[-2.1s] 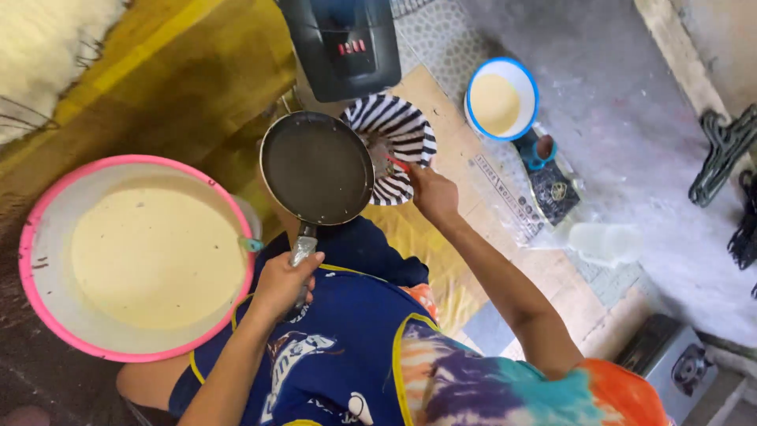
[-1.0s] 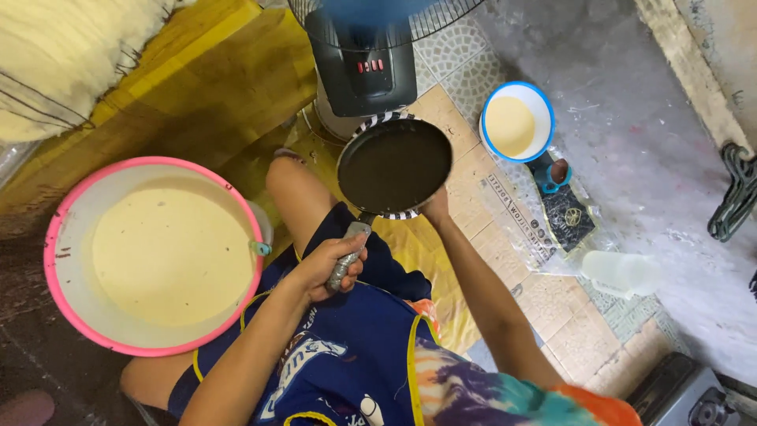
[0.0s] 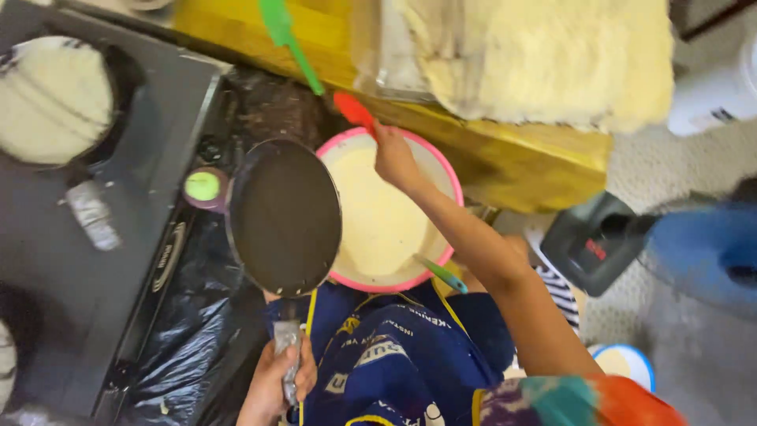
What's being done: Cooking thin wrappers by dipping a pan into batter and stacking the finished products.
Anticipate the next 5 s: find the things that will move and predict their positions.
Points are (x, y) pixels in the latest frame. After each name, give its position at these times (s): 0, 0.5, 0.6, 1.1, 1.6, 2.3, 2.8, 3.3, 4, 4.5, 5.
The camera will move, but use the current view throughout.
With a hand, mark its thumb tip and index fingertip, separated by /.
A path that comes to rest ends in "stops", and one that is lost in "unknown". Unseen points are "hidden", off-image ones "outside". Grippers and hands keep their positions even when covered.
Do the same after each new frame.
black frying pan with taped handle: (284, 218) (301, 220) (313, 223) (337, 209) (350, 198) (349, 177) (390, 215) (399, 209) (371, 205) (369, 214) (330, 204)
ladle with green handle: (438, 272) (430, 266) (429, 265) (455, 224) (409, 223) (410, 213) (429, 206) (461, 203) (443, 243) (421, 267) (429, 271)
red spatula: (358, 116) (344, 65) stops
left hand: (295, 347)/(307, 352) (319, 320)/(311, 339) (325, 317)/(314, 333) (320, 289)/(294, 297) (333, 264)/(326, 283) (368, 271)/(366, 279) (368, 266)/(359, 285) (372, 292)/(361, 303) (324, 282)/(295, 287) (310, 274)/(306, 279) (270, 281)/(253, 266)
right hand: (389, 152)/(374, 117) (409, 252)/(414, 226) (445, 271)/(446, 259) (510, 242)/(506, 235) (473, 256)/(465, 233) (490, 259)/(474, 236) (479, 257)/(483, 230) (511, 260)/(513, 234) (477, 271)/(485, 266) (438, 289)/(427, 274) (215, 263)/(229, 245)

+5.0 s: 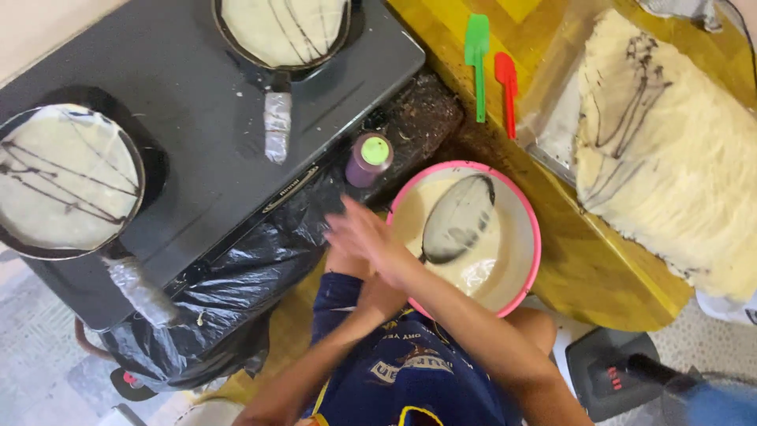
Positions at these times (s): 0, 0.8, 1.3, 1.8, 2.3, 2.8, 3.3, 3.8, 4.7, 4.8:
black frying pan with taped handle: (458, 219) (287, 17) (296, 25) (284, 36) stops
black frying pan with taped handle: (283, 18) (496, 43) (596, 190) (621, 126) (536, 82) (316, 88) (522, 13) (444, 58) (384, 211) (425, 223)
squeeze bottle with green cap: (369, 160) (369, 160) (369, 160) (369, 160) (369, 160) (369, 160) (369, 160) (369, 160) (476, 256) (486, 307)
thin wrapper with chocolate stripes: (283, 18) (500, 43) (619, 191) (645, 169) (674, 145) (674, 145) (641, 128) (632, 156) stops
left hand: (368, 256)/(356, 234) (313, 104)/(316, 125) (279, 82)/(303, 102) (269, 104)/(277, 122) (368, 210)/(359, 200) (448, 262)/(439, 276) (590, 165)/(573, 151) (519, 223)/(507, 209) (364, 319)/(347, 338) (393, 322)/(377, 334)
right hand: (355, 219)/(356, 206) (562, 198)/(524, 175) (594, 301)/(596, 303) (657, 228)/(680, 199) (575, 222)/(547, 241) (496, 231)/(480, 221) (666, 131)/(680, 131) (691, 130)/(707, 119) (440, 255)/(470, 213) (456, 316)/(475, 262)

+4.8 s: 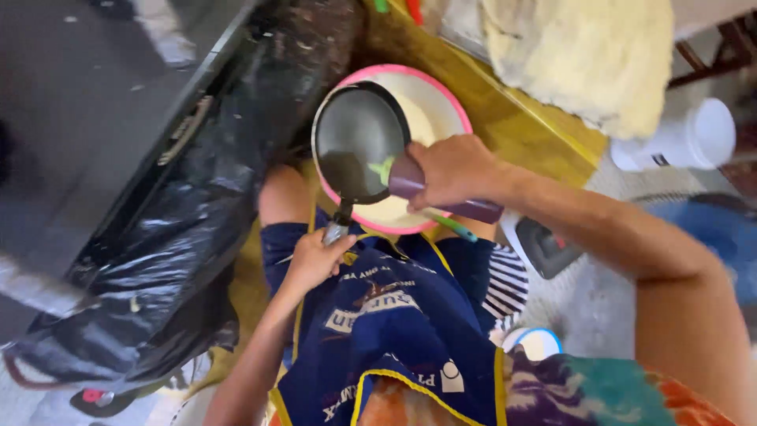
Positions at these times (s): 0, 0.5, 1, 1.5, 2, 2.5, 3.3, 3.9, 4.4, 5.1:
black frying pan with taped handle: (361, 142) (429, 150) (268, 87) (225, 86) (377, 128) (391, 122) (382, 103) (426, 134) (426, 123) (449, 130)
ladle with green handle: (447, 222) (447, 222) (447, 222) (450, 208) (453, 192) (474, 173) (484, 115) (472, 126) (496, 122) (487, 120)
squeeze bottle with green cap: (435, 189) (490, 148) (411, 108) (329, 101) (248, 95) stops
left hand: (353, 239)/(341, 256) (399, 233)/(386, 243) (312, 225)/(302, 246) (297, 252)/(290, 258) (352, 210)/(332, 226) (356, 181)/(345, 199) (363, 194)/(370, 212) (396, 172)/(381, 196) (379, 200)/(372, 215) (397, 214)/(390, 225)
right hand: (409, 207)/(414, 152) (473, 182)/(494, 153) (386, 114)/(418, 73) (324, 151)/(329, 118) (475, 208)/(473, 213) (527, 213)/(523, 191) (546, 172)/(527, 145) (511, 189)/(515, 158) (523, 187)/(534, 160) (529, 185)/(539, 155)

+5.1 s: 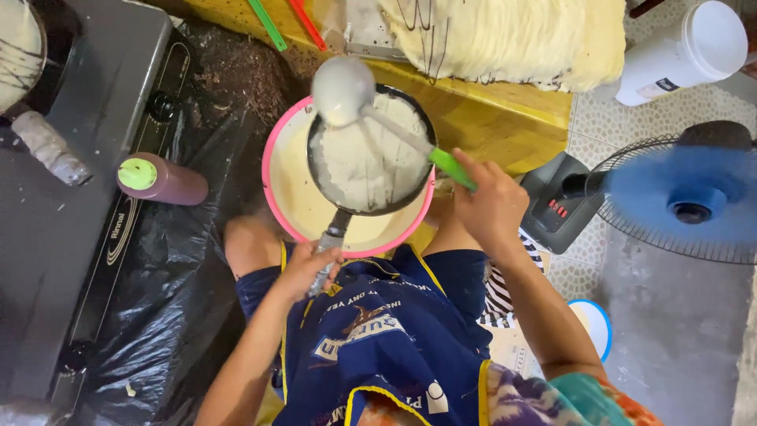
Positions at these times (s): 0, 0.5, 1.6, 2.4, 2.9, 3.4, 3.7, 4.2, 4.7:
black frying pan with taped handle: (370, 150) (332, 166) (223, 159) outside hidden hidden hidden outside outside
black frying pan with taped handle: hidden hidden outside (253, 152) outside outside outside outside (59, 236)
ladle with green handle: (397, 133) (407, 209) (416, 230) stops
squeeze bottle with green cap: (163, 180) (163, 180) (163, 180) (163, 180) (163, 180) (163, 180) (163, 180) (163, 180) (221, 165)
left hand: (340, 248)/(339, 258) (285, 247)/(257, 264) (198, 273)/(207, 279) (0, 394)/(17, 402) unknown
right hand: (460, 185)/(457, 155) (438, 229)/(431, 216) outside (360, 235)/(334, 223) (479, 75)/(483, 28) (496, 35)/outside (437, 22)/outside (197, 258)/(224, 252) (204, 183)/(223, 126)

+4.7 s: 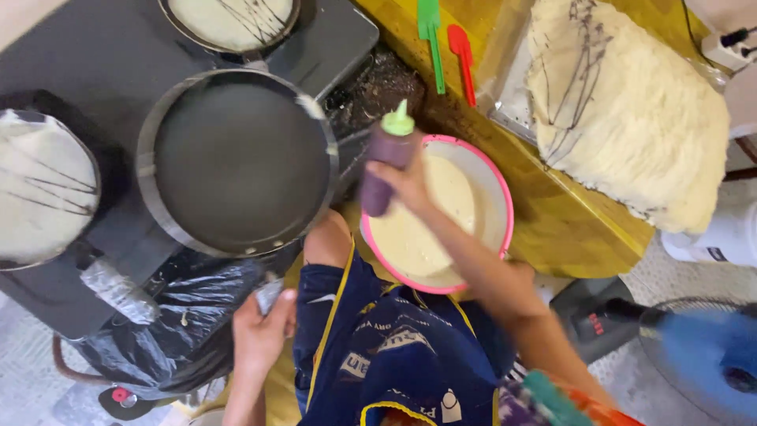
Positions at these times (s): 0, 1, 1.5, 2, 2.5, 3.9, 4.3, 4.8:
black frying pan with taped handle: (237, 162) (438, 196) (155, 170) (310, 154) (513, 198) (341, 171) (390, 187) (420, 195)
ladle with green handle: (481, 286) (481, 286) (481, 286) (481, 286) (481, 286) (481, 286) (481, 286) (501, 241)
red spatula: (461, 62) (461, 62) (461, 62) (456, 53) (572, 232) (450, 78) (475, 62) (475, 62)
squeeze bottle with green cap: (388, 163) (521, 223) (320, 144) stops
left hand: (290, 292)/(288, 308) (399, 281)/(390, 296) (247, 313)/(257, 322) (324, 280)/(327, 281) (458, 263)/(445, 274) (345, 294)/(342, 301) (369, 283)/(358, 298) (380, 262)/(356, 274)
right hand: (367, 171)/(395, 133) (499, 239)/(525, 208) (303, 172)/(334, 126) (455, 91)/(463, 72) (561, 264)/(567, 250) (462, 124)/(466, 91) (447, 217)/(456, 198) (524, 270)/(523, 264)

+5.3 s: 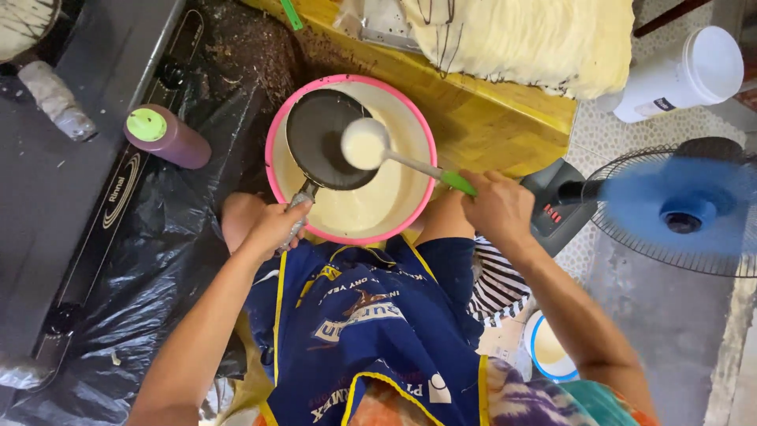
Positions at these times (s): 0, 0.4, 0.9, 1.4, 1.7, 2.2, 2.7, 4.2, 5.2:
black frying pan with taped handle: (21, 21) (21, 21) (21, 21) (21, 21) (21, 21) (21, 21) (21, 21) outside outside
black frying pan with taped handle: (334, 140) (306, 120) (322, 99) (368, 153) (379, 144) (391, 148) (365, 154) outside outside
ladle with green handle: (409, 163) (393, 125) (394, 130) (411, 138) (429, 134) (437, 136) (401, 209) (414, 225) (414, 225)
left hand: (309, 202)/(304, 223) (294, 191)/(296, 216) (338, 204)/(343, 217) (341, 195)/(331, 219) (342, 219)/(330, 238) (347, 226)/(341, 244) (292, 231)/(290, 233) (58, 88)/(91, 112) (56, 206)/(68, 229)
right hand: (469, 197)/(464, 174) (459, 167)/(445, 145) (474, 180)/(456, 159) (461, 187)/(459, 161) (469, 189)/(470, 163) (483, 189)/(485, 165) (438, 225)/(432, 215) outside (497, 76)/(503, 34)

